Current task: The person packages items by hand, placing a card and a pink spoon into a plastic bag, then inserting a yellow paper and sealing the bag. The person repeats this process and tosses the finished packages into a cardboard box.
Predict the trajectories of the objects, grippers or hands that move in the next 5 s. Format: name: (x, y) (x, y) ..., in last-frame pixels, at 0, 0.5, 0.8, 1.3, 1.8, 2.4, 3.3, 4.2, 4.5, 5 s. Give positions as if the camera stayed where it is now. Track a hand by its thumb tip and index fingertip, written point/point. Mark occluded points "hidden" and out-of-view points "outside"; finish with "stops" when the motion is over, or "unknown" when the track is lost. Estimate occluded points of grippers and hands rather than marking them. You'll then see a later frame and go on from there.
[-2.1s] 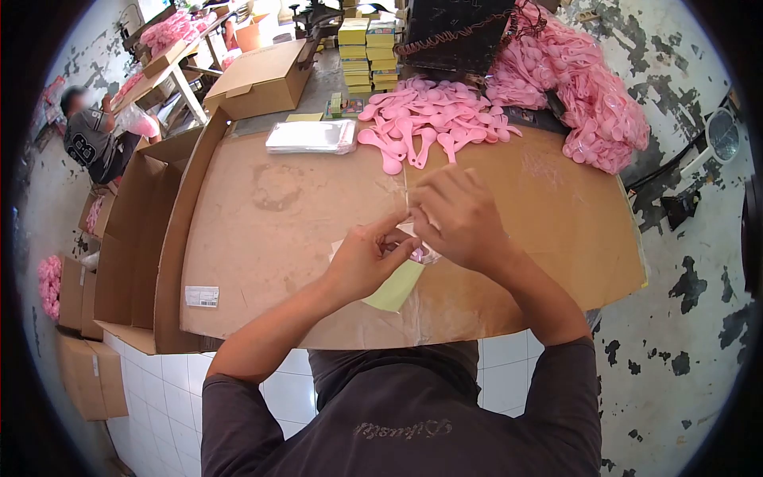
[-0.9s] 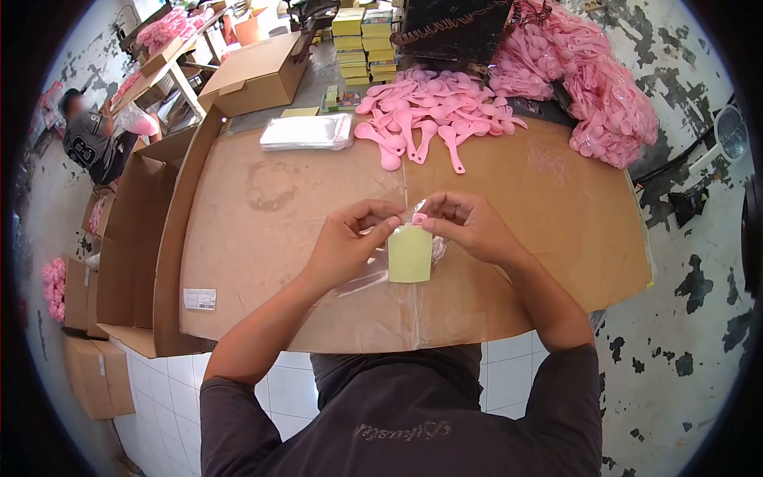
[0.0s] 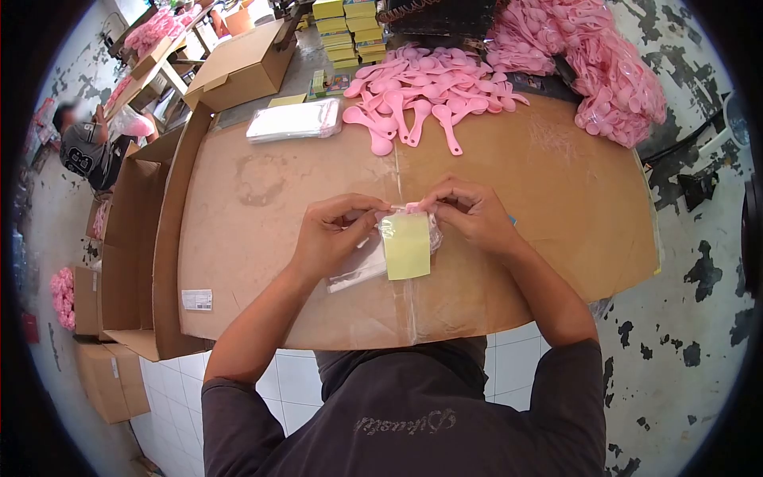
clear packet with yellow-backed card and pink spoon: (407, 243) (405, 243) (403, 236) (133, 222) hidden hidden hidden hidden hidden hidden
clear plastic bag: hidden hidden hidden (380, 245) (391, 242) (349, 219) (380, 272) (376, 249) (369, 237) (379, 254)
blue picture card with yellow back: hidden hidden hidden (489, 222) (472, 196) (427, 238) (421, 227) (370, 247) (359, 235) (363, 274)
pink plastic spoon: (447, 128) (447, 128) (447, 128) (447, 128) (447, 128) (447, 128) (447, 128) (432, 124) (417, 174) (386, 233)
left hand: (375, 215)/(384, 206) (380, 214)/(383, 203) (383, 217)/(387, 202) (179, 235)/(197, 199) (385, 226)/(377, 215) (348, 185)/(358, 180) (402, 236)/(406, 237) (383, 213)/(388, 206) (375, 204)/(378, 193) (392, 224)/(399, 217)
right hand: (431, 208)/(423, 205) (426, 219)/(418, 200) (423, 233)/(408, 201) (498, 225)/(501, 197) (484, 199)/(479, 182) (440, 236)/(430, 224) (430, 211)/(423, 194) (448, 135)/(453, 127) (450, 166)/(437, 161) (417, 210)/(391, 181)

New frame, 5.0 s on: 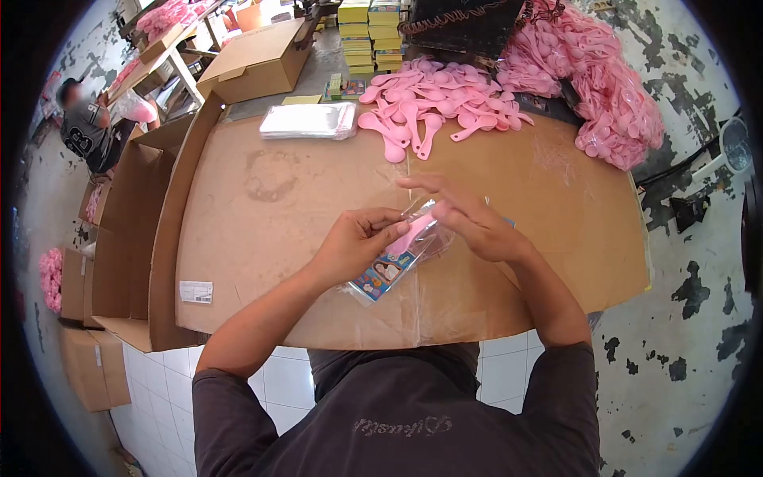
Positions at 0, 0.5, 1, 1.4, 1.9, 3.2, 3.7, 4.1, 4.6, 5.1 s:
clear plastic bag: (391, 256) (405, 256) (406, 237) (405, 268) (399, 244) (413, 242) (412, 245) (413, 247) (410, 228) (237, 202)
blue picture card with yellow back: (383, 273) (407, 265) (411, 247) (403, 279) (398, 256) (414, 244) (414, 247) (415, 249) (411, 231) (231, 199)
pink plastic spoon: (411, 235) (402, 257) (404, 216) (398, 220) (393, 223) hidden hidden hidden hidden (266, 209)
left hand: (406, 229)/(411, 222) (400, 228)/(413, 210) (405, 234)/(407, 189) (402, 234)/(406, 199) (390, 212)/(397, 186) (393, 219)/(402, 208) (391, 212)/(402, 210) (395, 218)/(404, 209) (392, 210)/(398, 186) (222, 227)/(231, 199)
right hand: (435, 216)/(411, 187) (432, 229)/(425, 223) (438, 201)/(434, 191) (420, 212)/(420, 197) (552, 159)/(548, 160) (439, 212)/(428, 208) (436, 217)/(427, 212) (437, 216)/(429, 211) (431, 231)/(422, 211) (494, 218)/(491, 193)

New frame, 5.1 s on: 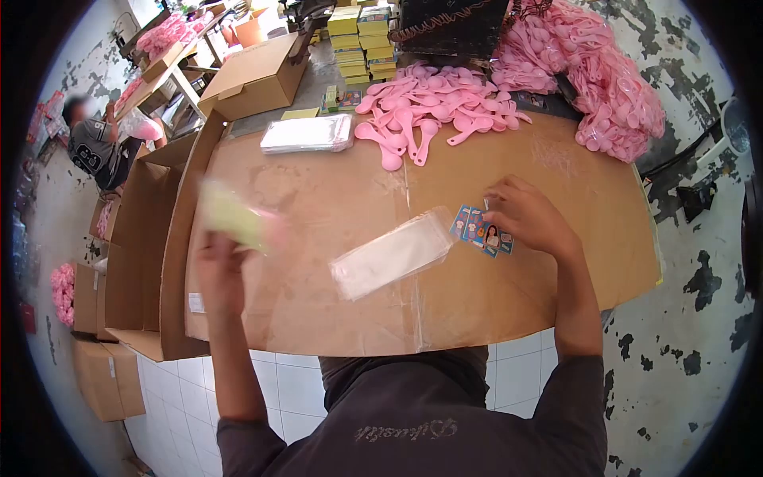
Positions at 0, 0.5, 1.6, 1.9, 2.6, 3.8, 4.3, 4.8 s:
clear plastic bag: (392, 254) (400, 253) (386, 257) (385, 258) (384, 267) (392, 254) (382, 246) (389, 247)
blue picture card with yellow back: (489, 231) (492, 228) (450, 207) (448, 224) (440, 213) (388, 248) (379, 247) (389, 247)
pink plastic spoon: (470, 130) (470, 130) (470, 130) (470, 130) (470, 130) (470, 130) (451, 137) (427, 182)
left hand: (224, 241)/(233, 214) (392, 238)/(389, 216) (400, 230)/(403, 238) (401, 232)/(406, 238) (401, 239)/(408, 242) (388, 224)/(394, 221) (383, 217)/(388, 213) (388, 225)/(394, 220)
right hand: (492, 220)/(488, 195) (500, 236)/(498, 214) (457, 212)/(452, 188) (457, 224)/(445, 206) (451, 211)/(445, 186) (418, 222)/(409, 206) (464, 141)/(459, 123) (448, 184)/(444, 166)

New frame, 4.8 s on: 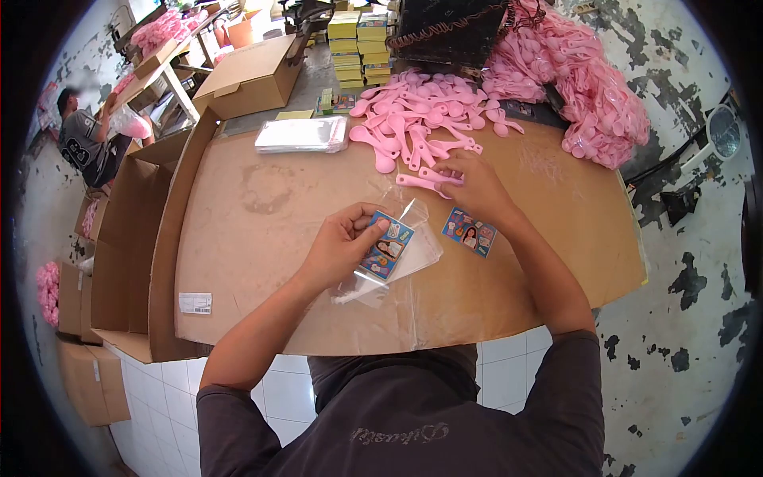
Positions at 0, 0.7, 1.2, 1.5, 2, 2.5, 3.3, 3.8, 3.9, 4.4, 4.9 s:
clear plastic bag: (383, 247) (390, 263) (387, 260) (401, 250) (407, 251) (396, 267) (400, 247) (410, 242) (409, 242) (413, 250) (411, 251)
blue picture card with yellow back: (385, 246) (391, 261) (387, 270) (393, 265) (409, 256) (396, 272) (400, 248) (410, 242) (409, 241) (413, 249) (411, 248)
pink plastic spoon: (441, 176) (419, 202) (377, 268) (408, 241) hidden hidden hidden (405, 266) (406, 266) (406, 278) (405, 280)
pink plastic spoon: (422, 184) (408, 207) stops
left hand: (385, 224)/(390, 219) (395, 232)/(404, 227) (390, 228)/(404, 219) (388, 228)/(395, 195) (400, 230)/(404, 198) (400, 244)/(397, 207) (382, 214)/(388, 197) (385, 219)/(393, 209) (385, 220)/(393, 210) (381, 229)/(391, 217) (384, 223)/(393, 212)
right hand: (441, 186)/(437, 169) (434, 181)/(438, 155) (421, 209)/(409, 198) (428, 210)/(424, 202) (427, 198)/(423, 183) (406, 212)/(411, 193) (498, 183)/(493, 164) (424, 217)/(413, 205) (424, 216)/(415, 208) (433, 216)/(422, 212) (429, 223)/(419, 206)

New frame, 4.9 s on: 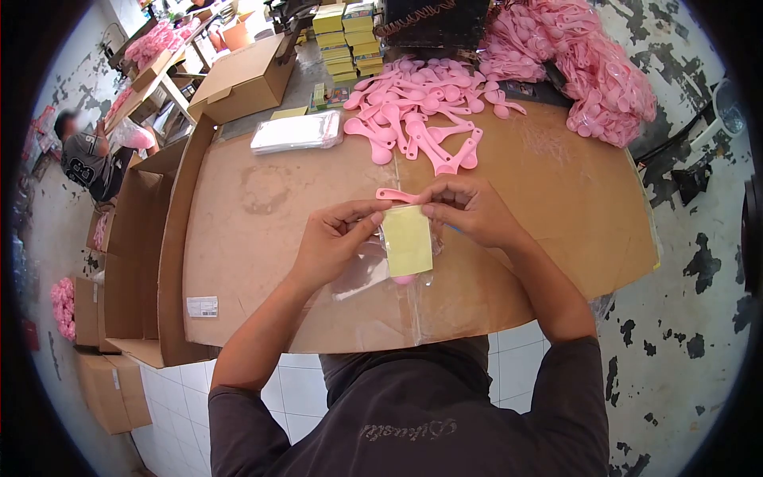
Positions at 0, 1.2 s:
left hand: (378, 217)/(388, 205) (395, 238)/(390, 224)
right hand: (425, 214)/(414, 197) (485, 225)/(484, 201)

